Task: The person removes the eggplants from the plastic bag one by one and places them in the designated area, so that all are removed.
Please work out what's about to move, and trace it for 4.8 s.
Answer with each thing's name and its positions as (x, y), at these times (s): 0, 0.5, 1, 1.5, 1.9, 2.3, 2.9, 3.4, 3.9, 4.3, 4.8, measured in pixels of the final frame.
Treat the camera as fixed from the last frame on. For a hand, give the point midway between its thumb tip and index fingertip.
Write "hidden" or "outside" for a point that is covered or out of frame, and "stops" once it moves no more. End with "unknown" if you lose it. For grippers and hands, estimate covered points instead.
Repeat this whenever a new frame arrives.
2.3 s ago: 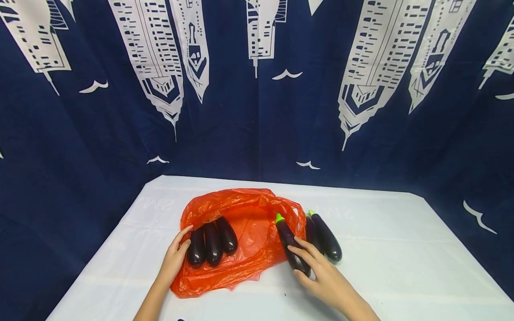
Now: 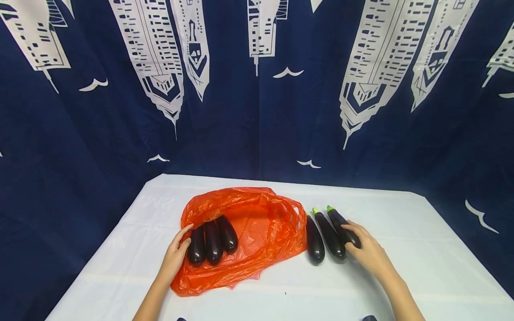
right hand: (349, 233) (347, 238) (345, 241) (345, 238) (340, 239) (330, 239) (315, 245) (302, 245) (281, 244) (266, 242) (251, 242)

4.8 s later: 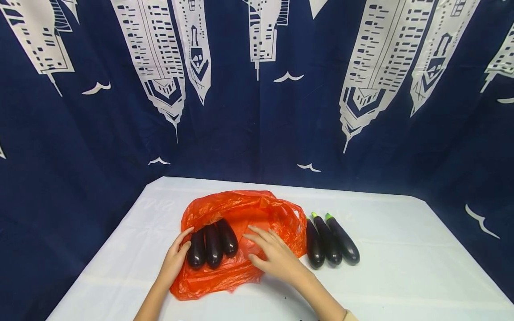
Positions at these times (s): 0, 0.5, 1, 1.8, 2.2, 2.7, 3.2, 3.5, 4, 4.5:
dark purple eggplant: (227, 236) (227, 236) (227, 236) (227, 236) (227, 236) (228, 238) (230, 240) (231, 241) (234, 242) (237, 241)
right hand: (251, 245) (237, 240) (231, 241) (228, 244) (228, 246) (230, 247) (232, 250) (234, 252) (238, 254) (241, 254)

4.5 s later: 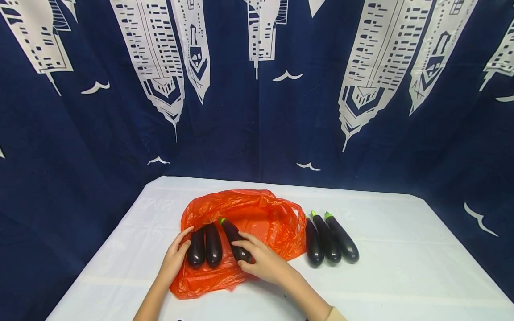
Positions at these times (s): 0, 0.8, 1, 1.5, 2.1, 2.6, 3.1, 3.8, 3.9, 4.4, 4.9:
dark purple eggplant: (236, 240) (251, 245) (256, 246) (269, 246) (287, 243) (311, 234) (334, 228) (349, 223) (350, 224) (355, 230) (356, 233)
right hand: (240, 253) (257, 262) (262, 263) (275, 264) (294, 261) (317, 252) (339, 242) (355, 236) (357, 236) (361, 239) (360, 246)

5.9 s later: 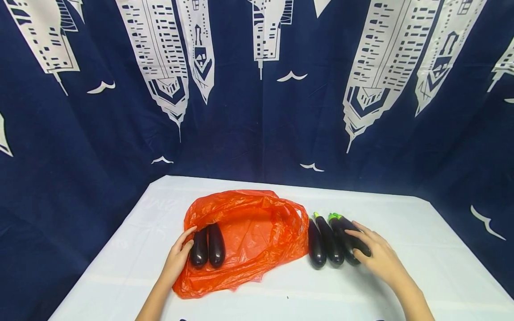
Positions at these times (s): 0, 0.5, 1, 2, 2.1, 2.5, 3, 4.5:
right hand: (355, 241) (338, 243) (323, 250) (279, 249) (275, 248) (253, 249) (229, 253) (211, 255)

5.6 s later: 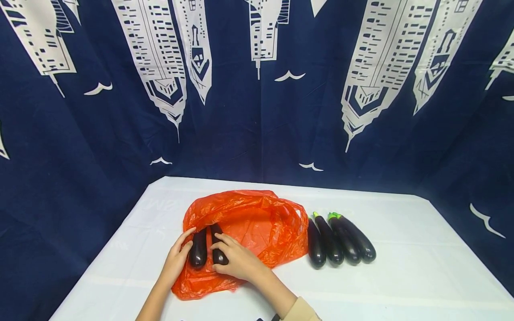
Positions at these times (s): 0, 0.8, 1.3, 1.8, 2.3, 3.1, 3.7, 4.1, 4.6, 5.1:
dark purple eggplant: (218, 244) (225, 245) (228, 248) (235, 250) (246, 253) (266, 258) (287, 251) (303, 241) (321, 231) (336, 225)
right hand: (216, 259) (223, 258) (228, 262) (235, 267) (246, 270) (270, 279) (291, 270) (309, 259) (327, 247) (342, 239)

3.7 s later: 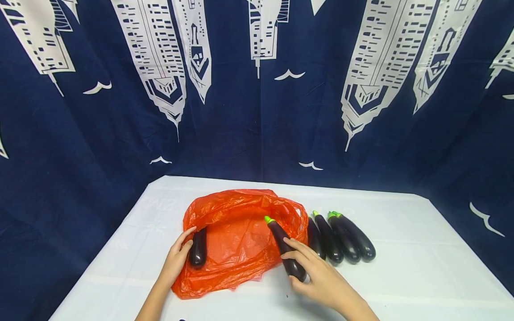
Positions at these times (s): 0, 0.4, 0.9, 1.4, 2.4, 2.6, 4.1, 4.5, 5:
dark purple eggplant: (287, 250) (303, 240) (321, 230) (336, 224) (367, 224) (371, 227) (369, 231) stops
right hand: (291, 269) (308, 258) (327, 246) (342, 238) (375, 231) (378, 232) (379, 237) (376, 235) (369, 232)

